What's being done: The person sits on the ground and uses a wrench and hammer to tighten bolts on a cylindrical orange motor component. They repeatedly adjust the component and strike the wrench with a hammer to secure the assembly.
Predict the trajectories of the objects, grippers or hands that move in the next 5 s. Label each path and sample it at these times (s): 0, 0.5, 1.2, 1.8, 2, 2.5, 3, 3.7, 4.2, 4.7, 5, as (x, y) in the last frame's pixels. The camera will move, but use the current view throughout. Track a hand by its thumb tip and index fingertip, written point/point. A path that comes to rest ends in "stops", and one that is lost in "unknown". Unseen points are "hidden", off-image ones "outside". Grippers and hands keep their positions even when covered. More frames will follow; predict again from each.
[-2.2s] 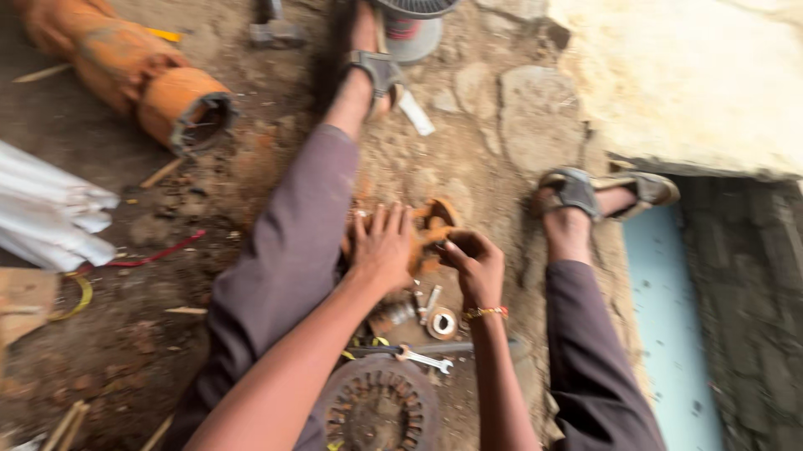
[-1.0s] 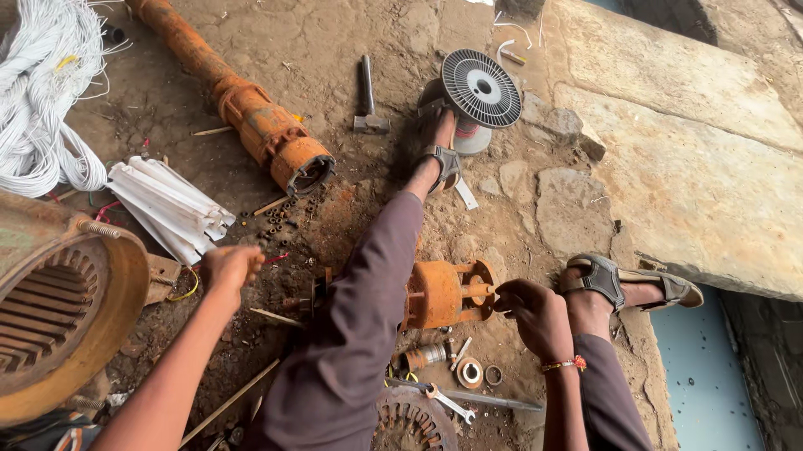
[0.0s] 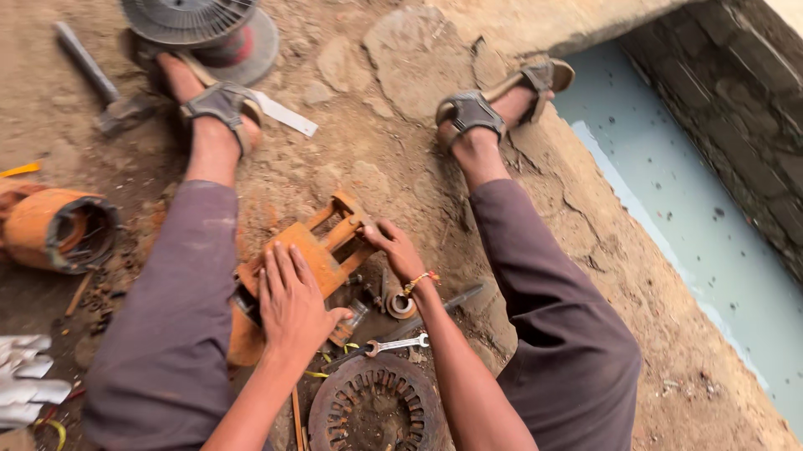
orange cylindrical motor component: (295, 269) (296, 285) (285, 257) (283, 265) (292, 264) (308, 277) (311, 272) (318, 274) (322, 288) stops
small silver open-ended wrench: (398, 345) (398, 345) (398, 345) (398, 345) (398, 345) (391, 325) (391, 315) (390, 297) (376, 301) (353, 295) (360, 275)
left hand: (342, 306)/(286, 239) (310, 331)/(293, 243) (313, 290)/(278, 211) (301, 297)/(284, 220) (314, 301)/(285, 225) (334, 315)/(302, 241) (337, 307)/(303, 234) (358, 309)/(313, 234) (359, 321)/(314, 245) (367, 324)/(317, 247) (366, 319)/(320, 246)
right hand: (364, 219)/(360, 225) (365, 253)/(382, 282) (357, 221)/(363, 223) (391, 249)/(393, 254) (404, 325)/(404, 322) (387, 357)/(376, 343) (374, 335)/(369, 319) (399, 305)/(397, 298) (382, 301)/(380, 296) (380, 306)/(377, 306) (382, 273)/(380, 271)

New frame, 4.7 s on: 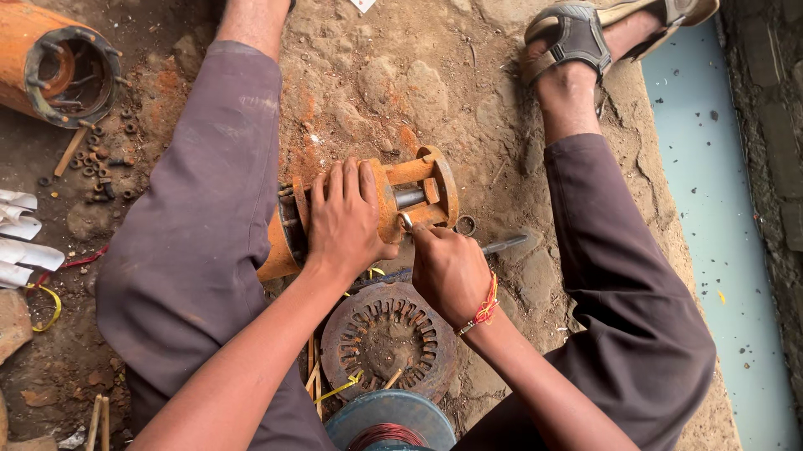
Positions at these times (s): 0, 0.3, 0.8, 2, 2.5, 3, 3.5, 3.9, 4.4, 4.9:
small silver open-ended wrench: (414, 233) (419, 209) (416, 242) (513, 225) (462, 221) (418, 243) (500, 226) (424, 248) (418, 238) (421, 218)
right hand: (423, 244)/(418, 243) (427, 207)/(425, 205) (433, 272)/(423, 234) (448, 248)/(447, 256) (450, 242)/(440, 257) (433, 249)/(437, 264) (435, 244)/(443, 258) (427, 262)/(433, 257) (424, 261)/(427, 255) (428, 216)/(436, 225)

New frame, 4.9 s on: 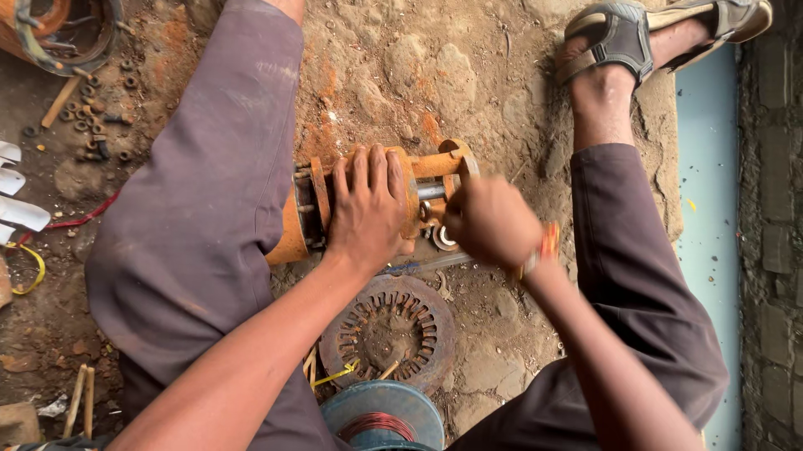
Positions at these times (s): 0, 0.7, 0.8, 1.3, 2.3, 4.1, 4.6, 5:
small silver open-ended wrench: (442, 215) (439, 216) (442, 216) (439, 236) (437, 230) hidden hidden hidden
left hand: (409, 251)/(385, 152) (410, 240)/(390, 149) (416, 244)/(389, 148) (421, 234)/(399, 150) (428, 235)/(447, 170) (430, 242)/(400, 151) (430, 238)/(392, 162) (431, 238)/(400, 145)
right hand: (445, 212)/(452, 222) (440, 225)/(455, 238) (438, 220)/(449, 233) (447, 244)/(455, 258) (437, 239)/(449, 251) unknown

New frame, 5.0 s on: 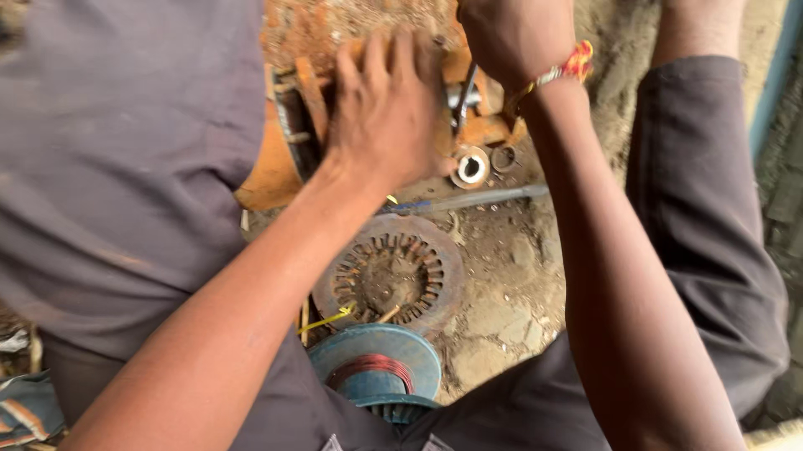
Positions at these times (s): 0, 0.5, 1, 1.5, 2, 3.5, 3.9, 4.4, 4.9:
small silver open-ended wrench: hidden (478, 83) (486, 93) (496, 105) (479, 133) (488, 192) (485, 191) (493, 186) (487, 191)
metal-handled hammer with blue wrapping: (462, 200) (462, 200) (462, 200) (462, 200) (462, 200) (462, 200) (452, 202) (499, 220) (618, 146)
left hand: (448, 169)/(418, 38) (449, 167)/(415, 29) (452, 151)/(420, 39) (447, 168)/(415, 25) (446, 153)/(416, 20) (451, 146)/(470, 147) (448, 144)/(473, 146) (458, 135)/(474, 152) (450, 144)/(474, 148)

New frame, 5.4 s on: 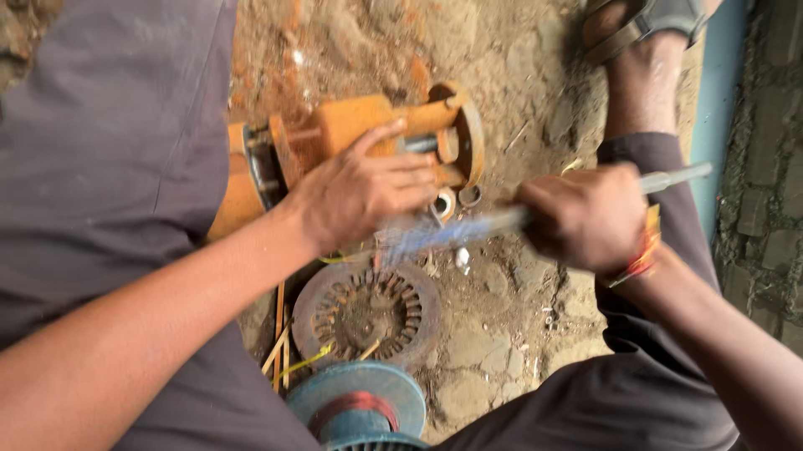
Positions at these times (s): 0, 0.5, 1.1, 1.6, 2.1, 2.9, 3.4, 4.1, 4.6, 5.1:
small silver open-ended wrench: (455, 241) (452, 247) (439, 243) (442, 240) (438, 245) (436, 234) (435, 246) (435, 244) (429, 247) (427, 237)
metal-handled hammer with blue wrapping: (508, 219) (531, 204) (508, 244) (501, 243) (507, 249) (520, 263) (656, 278) (477, 307) (494, 291) (460, 295)
left hand: (410, 178)/(438, 194) (398, 178)/(437, 187) (415, 194)/(434, 204) (411, 200)/(432, 203) (419, 192)/(436, 205) (413, 189)/(431, 203) (414, 195)/(429, 204) (424, 199)/(439, 208) (412, 214)/(427, 218) (399, 219)/(402, 83)
right hand: (523, 207)/(530, 207) (554, 189)/(535, 178) (524, 226)/(531, 221) (531, 224)/(520, 217) (524, 243)/(512, 226) (523, 235)/(538, 231) (574, 229)/(577, 212) (488, 289)/(494, 279) (499, 281)/(496, 263) (458, 292)/(461, 284)

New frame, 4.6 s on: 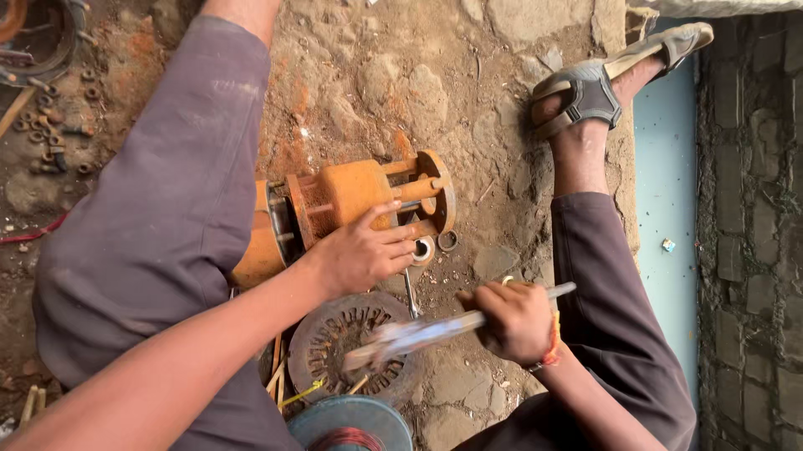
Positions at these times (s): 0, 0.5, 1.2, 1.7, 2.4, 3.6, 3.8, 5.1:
small silver open-ended wrench: (410, 288) (408, 279) (405, 261) (406, 261) (432, 257) (407, 236) (411, 243) (431, 256)
metal-handled hammer with blue wrapping: (462, 323) (440, 332) (436, 319) (436, 319) (436, 319) (436, 319) (436, 319) (436, 326)
left hand: (396, 260)/(410, 263) (385, 264)/(386, 155) (379, 262)/(376, 159) (382, 251)/(375, 164) (375, 230)/(381, 160) (383, 252)/(378, 167) (379, 249)/(383, 168) (384, 240)/(421, 241)
right hand: (474, 318)/(470, 302) (442, 332)/(444, 324) (403, 272)/(413, 283) (396, 272)/(401, 289) (436, 261)/(437, 266) (422, 240)/(430, 241) (422, 249)/(425, 254) (442, 281)/(447, 296)

